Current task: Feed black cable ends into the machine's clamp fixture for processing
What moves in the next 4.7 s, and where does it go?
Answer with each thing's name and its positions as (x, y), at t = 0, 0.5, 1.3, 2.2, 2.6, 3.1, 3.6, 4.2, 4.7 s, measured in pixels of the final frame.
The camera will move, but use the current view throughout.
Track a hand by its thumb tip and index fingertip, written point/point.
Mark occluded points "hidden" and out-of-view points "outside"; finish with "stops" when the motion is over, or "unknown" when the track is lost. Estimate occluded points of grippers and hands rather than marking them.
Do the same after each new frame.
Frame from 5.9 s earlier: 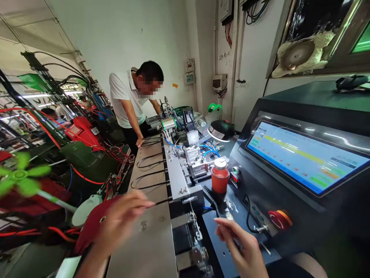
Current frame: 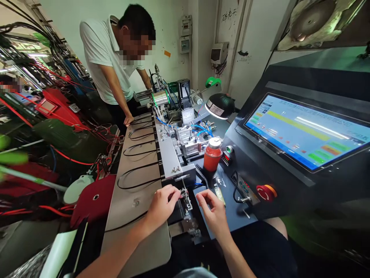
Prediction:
black cable: (117, 227) (117, 226) (117, 217) (115, 215) (142, 196) hidden hidden (114, 201) (123, 212)
left hand: (180, 191)/(181, 202) (179, 191)/(181, 201) (180, 194)/(186, 192) (177, 197)/(180, 197) (147, 193)/(150, 202) unknown
right hand: (198, 194)/(196, 202) (199, 194)/(199, 202) (188, 188)/(191, 197) (205, 195)/(199, 194) (232, 208)/(225, 203) unknown

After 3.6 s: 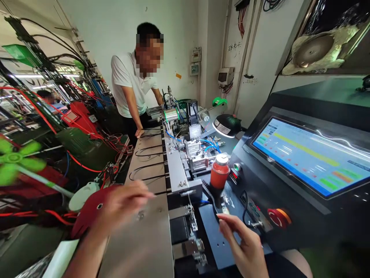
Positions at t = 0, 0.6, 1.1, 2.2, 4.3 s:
black cable: hidden (121, 210) (129, 223) (123, 218) (126, 194)
right hand: (222, 223)/(216, 219) (201, 228)/(205, 241) (203, 220)/(202, 231) (194, 203)/(198, 213) (219, 227)/(223, 236)

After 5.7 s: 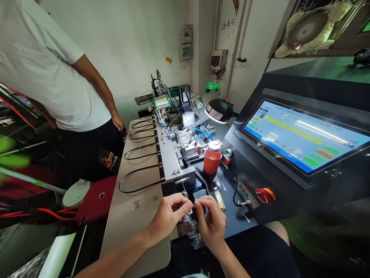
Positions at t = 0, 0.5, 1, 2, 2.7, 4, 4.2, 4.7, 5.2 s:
black cable: (110, 251) (111, 245) (108, 246) (106, 239) (107, 235) (109, 212) (115, 215) stops
left hand: (193, 204)/(192, 212) (181, 194)/(181, 205) (180, 194)/(182, 204) (181, 197)/(186, 198) (177, 198)/(179, 201) (177, 203)/(180, 205) (191, 202)/(195, 204) (187, 205)/(188, 211) (185, 196)/(186, 205)
right hand: (198, 204)/(195, 208) (201, 197)/(198, 203) (196, 194)/(196, 203) (191, 189)/(192, 200) (215, 199)/(209, 204) (208, 205)/(203, 202) (200, 205)/(196, 207) (193, 206)/(194, 214) (198, 198)/(195, 202)

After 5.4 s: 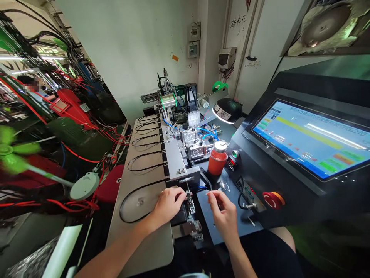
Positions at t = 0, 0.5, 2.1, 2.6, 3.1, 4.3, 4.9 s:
black cable: (120, 211) (120, 209) (117, 207) (122, 184) stops
left hand: (184, 192)/(186, 201) (184, 193)/(187, 200) (180, 196)/(180, 201) (91, 194)/(92, 197) (76, 187)/(79, 189) (194, 199)/(194, 208) (183, 193)/(186, 201)

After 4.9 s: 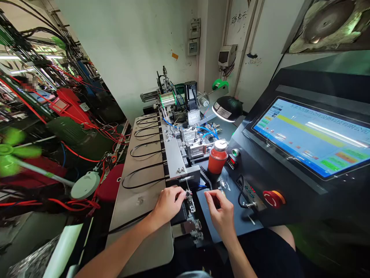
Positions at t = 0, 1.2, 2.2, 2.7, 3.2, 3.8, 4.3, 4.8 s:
black cable: (114, 230) (114, 222) (152, 192) (139, 190) (122, 188) (118, 200) (124, 210) (121, 205)
left hand: (183, 192)/(185, 200) (185, 196)/(190, 194) (144, 193)/(144, 199) unknown
right hand: (206, 193)/(204, 199) (192, 188)/(194, 198) (241, 208)/(235, 213) (229, 202)/(223, 212) (216, 203)/(211, 213) (198, 206)/(198, 215) (203, 200)/(200, 207) (206, 196)/(206, 204)

